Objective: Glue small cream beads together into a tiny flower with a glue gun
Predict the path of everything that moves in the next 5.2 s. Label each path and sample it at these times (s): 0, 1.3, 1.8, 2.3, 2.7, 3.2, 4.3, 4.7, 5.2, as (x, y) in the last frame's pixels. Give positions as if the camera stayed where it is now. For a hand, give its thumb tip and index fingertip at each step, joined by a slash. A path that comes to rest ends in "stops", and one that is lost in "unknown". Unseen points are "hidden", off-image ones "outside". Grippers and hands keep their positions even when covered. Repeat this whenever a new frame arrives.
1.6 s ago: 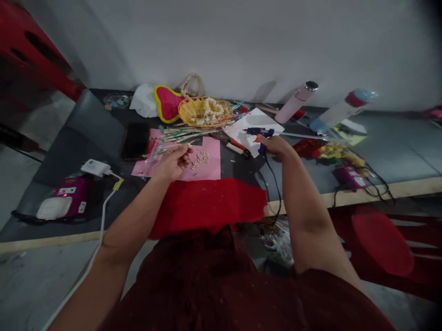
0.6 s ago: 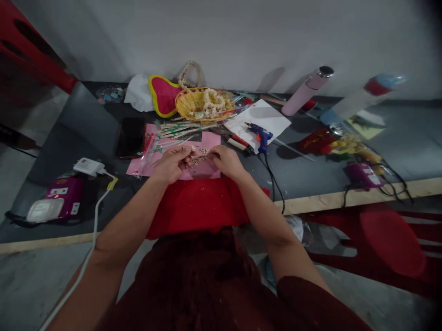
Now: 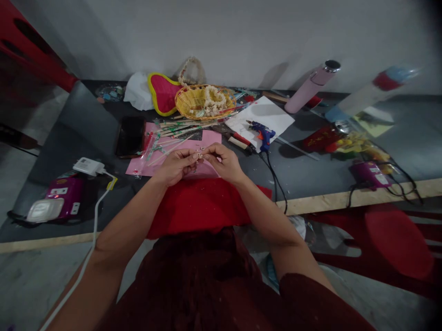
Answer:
right hand: (205, 155)/(203, 156) (201, 161)/(197, 154) (202, 161)/(198, 156) (202, 161)/(196, 155) (202, 161)/(195, 153) (203, 162)/(198, 149) (202, 164)/(199, 157) (202, 164)/(199, 157) (200, 169)/(199, 157)

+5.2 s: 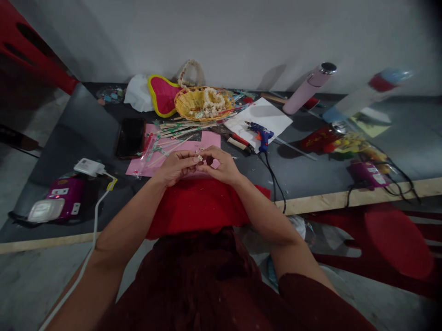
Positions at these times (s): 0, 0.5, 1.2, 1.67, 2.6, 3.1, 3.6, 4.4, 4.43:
right hand: (199, 169)/(198, 157) (203, 162)/(199, 158) (203, 163)/(200, 157) (203, 163)/(200, 156) (203, 161)/(199, 156) stops

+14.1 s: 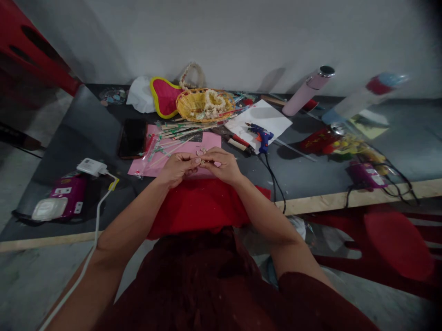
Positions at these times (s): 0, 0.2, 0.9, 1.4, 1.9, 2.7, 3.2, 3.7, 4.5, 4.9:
right hand: (201, 164)/(198, 159) (201, 166)/(198, 162) (201, 165)/(198, 157) (204, 161)/(198, 158) (202, 163)/(200, 149) (205, 160)/(199, 157) stops

